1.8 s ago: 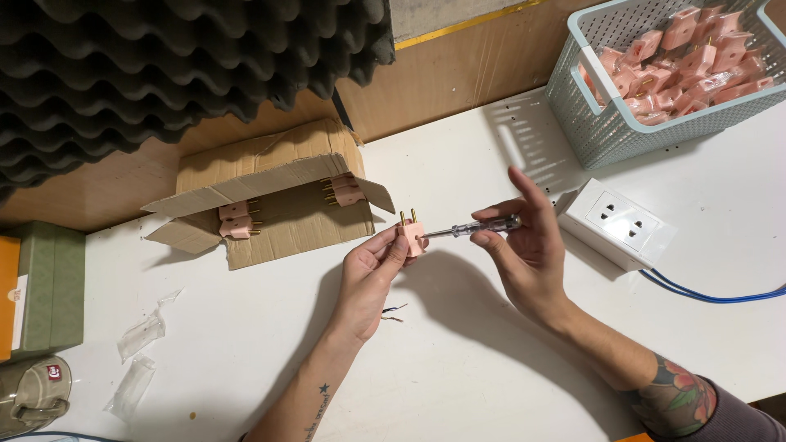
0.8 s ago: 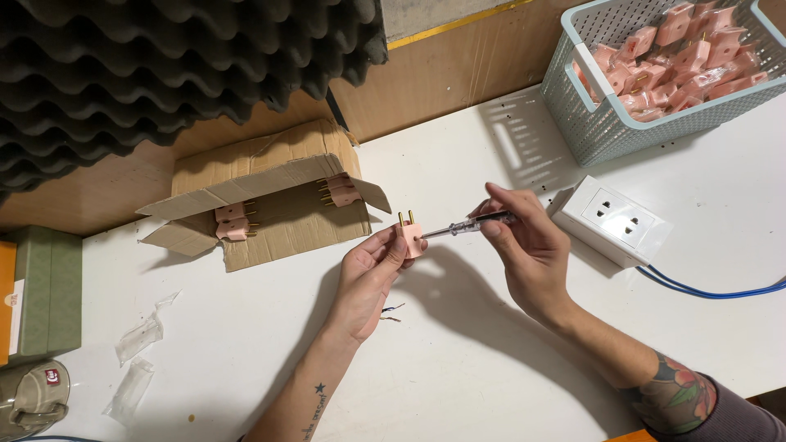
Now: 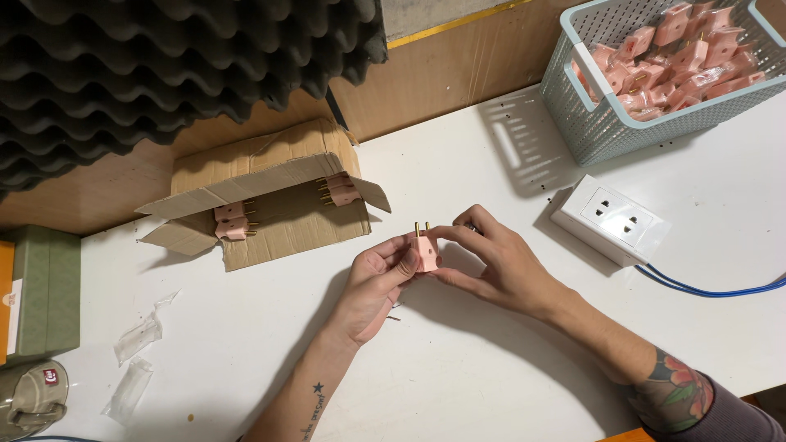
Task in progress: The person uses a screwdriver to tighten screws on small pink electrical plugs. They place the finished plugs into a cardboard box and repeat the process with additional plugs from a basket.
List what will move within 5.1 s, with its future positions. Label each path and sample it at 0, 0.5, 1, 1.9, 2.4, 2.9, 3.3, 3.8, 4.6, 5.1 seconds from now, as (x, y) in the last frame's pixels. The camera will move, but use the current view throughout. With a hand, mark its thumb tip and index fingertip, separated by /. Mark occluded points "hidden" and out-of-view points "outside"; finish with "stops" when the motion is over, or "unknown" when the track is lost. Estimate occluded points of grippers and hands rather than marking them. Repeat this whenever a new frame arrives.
pink plug body with brass pins: (424, 252) (416, 245) (391, 228) (393, 227) (395, 225) (395, 225) (386, 222) (401, 231) (407, 235) (412, 239)
pink plug cover: (426, 254) (417, 247) (394, 230) (395, 229) (396, 227) (397, 227) (390, 224) (404, 233) (410, 237) (413, 242)
clear-handled screwdriver: (472, 227) (485, 222) (472, 222) (462, 229) (459, 232) (459, 231) (449, 230) (454, 231) (456, 247) (454, 246)
left hand: (422, 249)/(430, 233) (408, 245)/(423, 230) (383, 231)/(392, 207) (383, 229)/(399, 214) (382, 228)/(392, 209) (385, 228)/(393, 208) (379, 228)/(382, 206) (392, 233)/(394, 212) (406, 240)/(405, 219) (410, 241)/(409, 223)
right hand: (434, 274)/(433, 237) (477, 235)/(472, 190) (500, 228)/(507, 213) (482, 240)/(497, 224) (480, 245)/(495, 229) (480, 244)/(495, 230) (477, 241)/(472, 217) (484, 239)/(481, 212) (475, 268)/(470, 243) (483, 256)/(473, 227)

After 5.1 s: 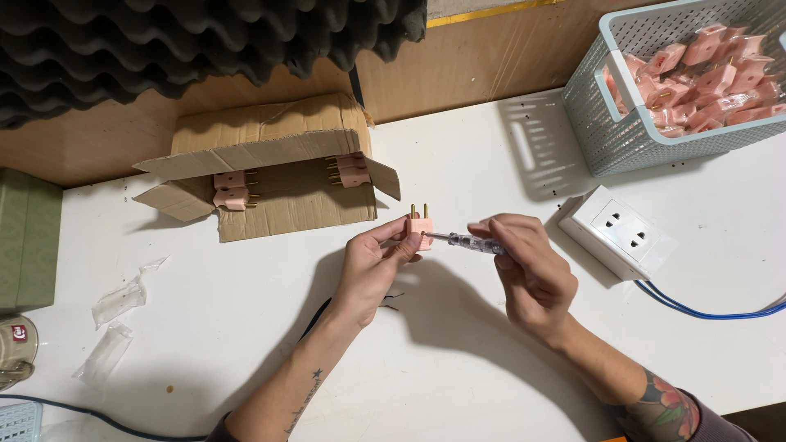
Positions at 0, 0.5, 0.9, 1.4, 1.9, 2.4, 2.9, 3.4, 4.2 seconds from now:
pink plug body with brass pins: (420, 231) (420, 231) (423, 231) (425, 232) (416, 240) (427, 251) (427, 248) (426, 237) (424, 237)
pink plug cover: (421, 233) (423, 233) (424, 234) (426, 234) (415, 238) (426, 248) (426, 247) (424, 237) (423, 237)
clear-handled screwdriver: (470, 242) (472, 237) (475, 235) (481, 235) (517, 218) (471, 226) (474, 224) (513, 214) (483, 228)
left hand: (419, 232)/(419, 214) (420, 234)/(419, 216) (422, 236)/(421, 219) (427, 241)/(422, 218) (418, 248)/(421, 227) (419, 242)/(423, 231) (427, 273)/(424, 237) (426, 252)/(424, 226) (426, 251)/(423, 224)
right hand: (498, 256)/(494, 224) (497, 249)/(490, 228) (488, 258)/(487, 225) (504, 243)/(502, 225) (546, 213)/(545, 192) (442, 264)/(438, 228) (443, 264)/(444, 238) (512, 219)/(497, 193) (498, 232)/(495, 211)

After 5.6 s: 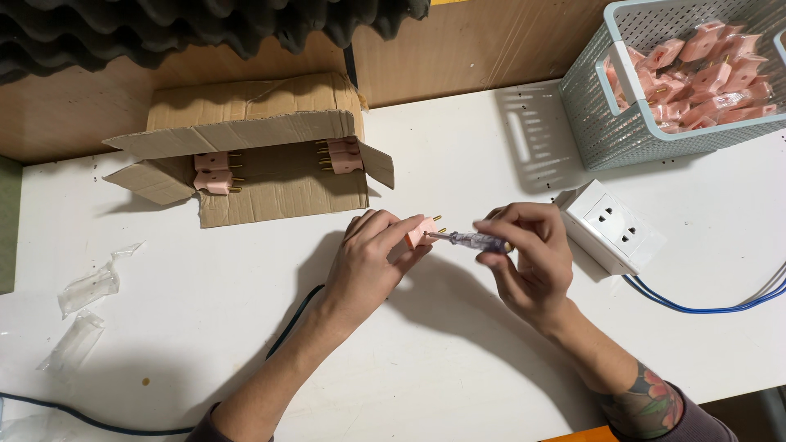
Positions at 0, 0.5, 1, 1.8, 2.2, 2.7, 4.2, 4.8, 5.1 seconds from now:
clear-handled screwdriver: (473, 241) (475, 229) (474, 229) stops
right hand: (487, 250)/(487, 217) (504, 236)/(494, 210) (500, 232)/(499, 204) (487, 233)/(483, 205) (492, 229)/(486, 198) (489, 230)/(483, 201) (487, 227)/(490, 188) (482, 229)/(487, 190) (488, 223)/(488, 189)

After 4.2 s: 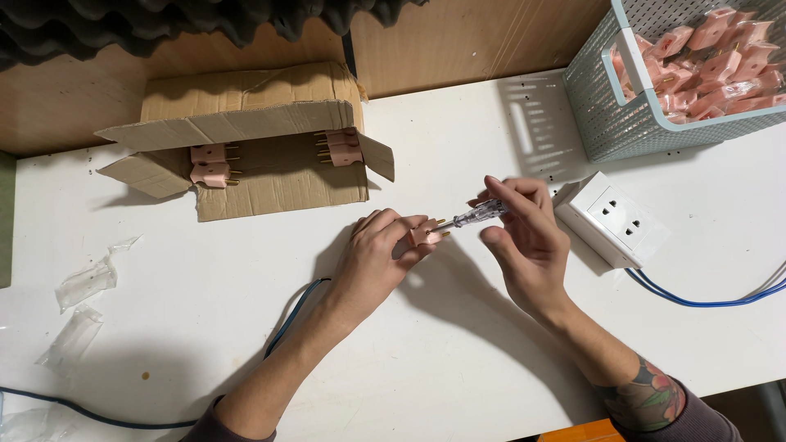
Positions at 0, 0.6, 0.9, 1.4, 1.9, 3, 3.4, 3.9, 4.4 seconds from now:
clear-handled screwdriver: (473, 216) (468, 219) (471, 217) (468, 218) (521, 221) hidden hidden hidden hidden
left hand: (433, 246)/(425, 220) (429, 246)/(424, 222) (432, 245)/(423, 221) (430, 248)/(424, 220) (420, 230)/(417, 210) (423, 251)/(408, 240) (425, 258)/(410, 227) (419, 256)/(409, 240) (417, 270)/(411, 234)
right hand: (489, 221)/(492, 181) (483, 223)/(489, 183) (490, 217)/(489, 182) (487, 220)/(486, 183) (527, 197)/(520, 168) (431, 250)/(437, 231) (426, 261)/(426, 227) (422, 263)/(422, 233) (428, 263)/(430, 235)

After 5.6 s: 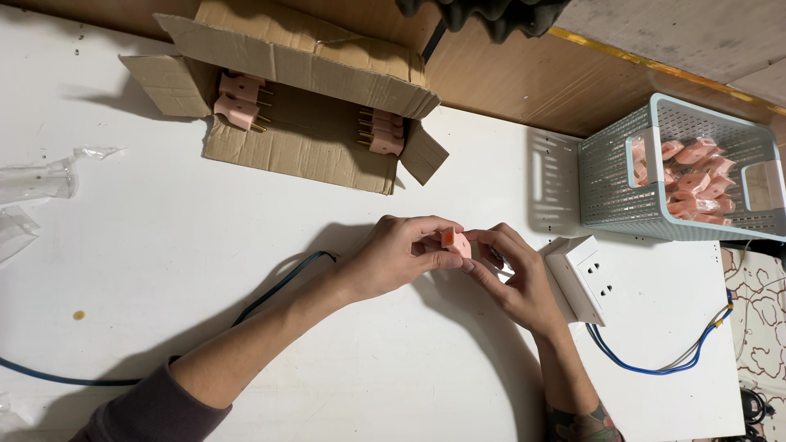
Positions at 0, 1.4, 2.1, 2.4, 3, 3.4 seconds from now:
pink plug body with brass pins: (453, 244) (461, 236) (465, 238) (462, 241) (446, 263) (439, 272)
pink plug cover: (458, 242) (468, 231) (484, 229) (490, 221) (488, 225) (503, 215)
clear-handled screwdriver: (497, 260) (503, 260) (510, 259) (511, 289) (522, 243) (529, 245)
left hand: (460, 259)/(463, 236) (468, 254)/(464, 237) (469, 255)/(471, 229) (467, 257)/(471, 228) (447, 277)/(456, 253) (438, 284)/(444, 267)
right hand: (461, 263)/(465, 240) (473, 247)/(470, 227) (495, 244)/(478, 228) (507, 229)/(482, 226) (492, 240)/(502, 223) (511, 237)/(516, 215)

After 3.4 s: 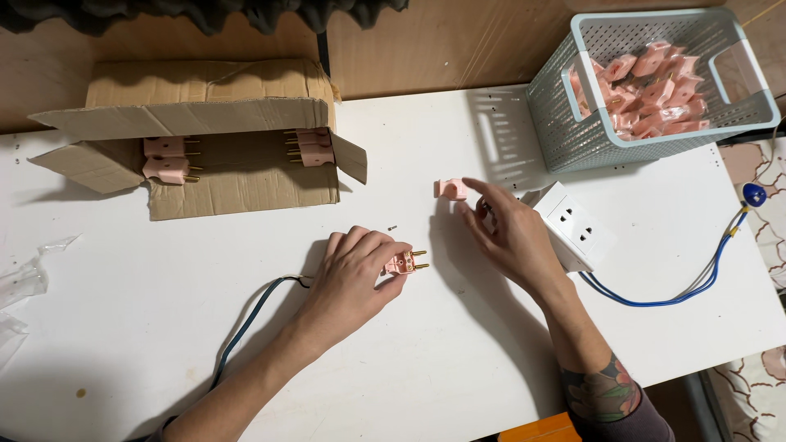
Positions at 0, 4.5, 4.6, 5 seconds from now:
clear-handled screwdriver: (485, 211) (514, 229) stops
right hand: (462, 209)/(466, 184) (507, 213)/(499, 193) (506, 213)/(498, 192) (544, 212)/(530, 193)

